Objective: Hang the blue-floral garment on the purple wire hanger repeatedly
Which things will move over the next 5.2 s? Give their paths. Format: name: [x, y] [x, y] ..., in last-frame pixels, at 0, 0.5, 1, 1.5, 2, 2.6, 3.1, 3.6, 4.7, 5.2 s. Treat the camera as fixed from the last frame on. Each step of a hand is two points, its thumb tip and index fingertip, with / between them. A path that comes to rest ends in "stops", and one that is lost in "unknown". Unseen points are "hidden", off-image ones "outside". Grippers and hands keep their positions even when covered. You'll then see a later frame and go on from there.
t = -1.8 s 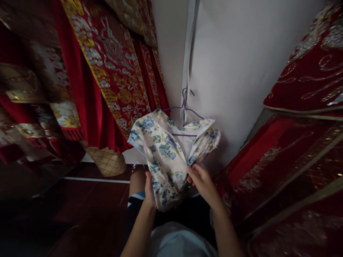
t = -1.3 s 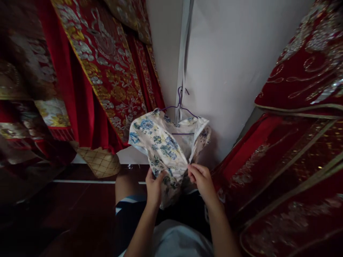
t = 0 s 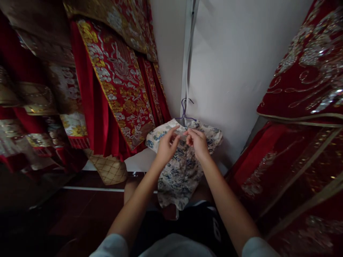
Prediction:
white garment with blue floral print: [180, 164] [175, 158] [179, 159] [184, 186] [180, 194] [177, 174] [175, 168] [177, 170] [188, 158] [186, 159]
purple wire hanger: [184, 116] [184, 116] [184, 116] [184, 116] [184, 116] [184, 116] [184, 116] [188, 130] [186, 126] [186, 125]
left hand: [181, 139]/[182, 131] [151, 122]/[153, 124] unknown
right hand: [188, 128]/[186, 135] [183, 145]/[183, 152] [189, 160]/[186, 166] [187, 161]/[177, 168] [182, 178]/[180, 172] [188, 145]/[185, 141] [185, 140]/[188, 145] [185, 142]/[186, 148] [208, 133]/[213, 120] [206, 134]/[209, 122]

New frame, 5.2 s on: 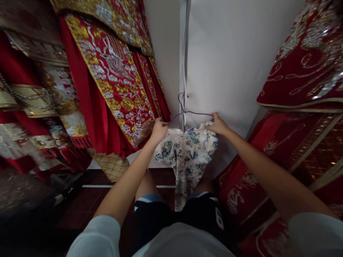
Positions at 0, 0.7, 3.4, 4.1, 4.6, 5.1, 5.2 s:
left hand: [167, 127]/[165, 118] [170, 121]/[170, 127] unknown

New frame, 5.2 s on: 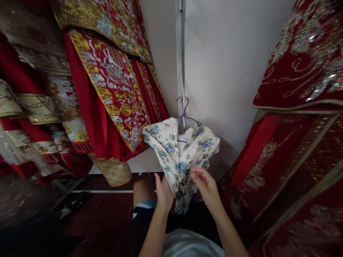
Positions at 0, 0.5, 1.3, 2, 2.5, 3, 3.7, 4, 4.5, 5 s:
white garment with blue floral print: [181, 157] [180, 157] [183, 155] [187, 160] [177, 155] [190, 170] [187, 194] [190, 174] [180, 166] [184, 166]
left hand: [164, 169]/[177, 167] [183, 179]/[184, 174] [190, 179]/[189, 183] [180, 141]/[182, 136] [149, 122]/[151, 125] [169, 161]/[169, 162] [183, 173]/[186, 180] [168, 185]/[162, 186] [157, 158]/[149, 162] [160, 149]/[155, 150]
right hand: [191, 174]/[191, 171] [187, 166]/[191, 173] [191, 163]/[190, 168] [188, 130]/[189, 135] [188, 151]/[191, 156] unknown

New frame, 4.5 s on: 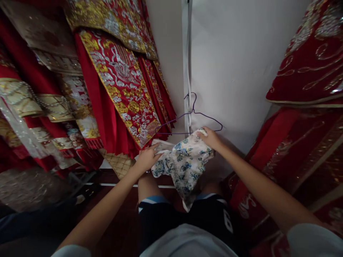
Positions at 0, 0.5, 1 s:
left hand: [164, 155]/[156, 158] [167, 145]/[162, 146] [182, 127]/[181, 122]
right hand: [197, 134]/[198, 134] [203, 134]/[213, 140] [202, 139]/[206, 142]

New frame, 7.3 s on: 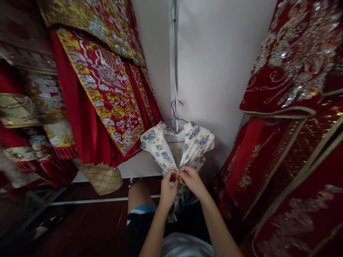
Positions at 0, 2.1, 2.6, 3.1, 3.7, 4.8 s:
white garment with blue floral print: [176, 153] [174, 161] [177, 160] [181, 181] [182, 204] [174, 173]
right hand: [177, 172]/[179, 176] [180, 163]/[180, 167] [187, 164]/[188, 166] unknown

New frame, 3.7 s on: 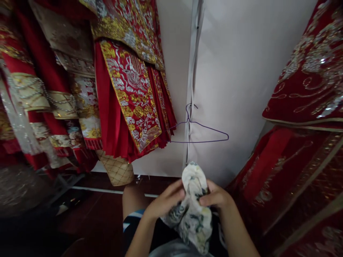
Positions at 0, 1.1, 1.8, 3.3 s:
white garment with blue floral print: [193, 207] [184, 175] [183, 177] [191, 166]
left hand: [187, 196]/[191, 191] [159, 161]/[162, 163] [175, 131]/[174, 128] [160, 139]/[161, 142]
right hand: [204, 207]/[189, 195] [204, 146]/[207, 150] [203, 147]/[205, 142] [235, 136]/[226, 138]

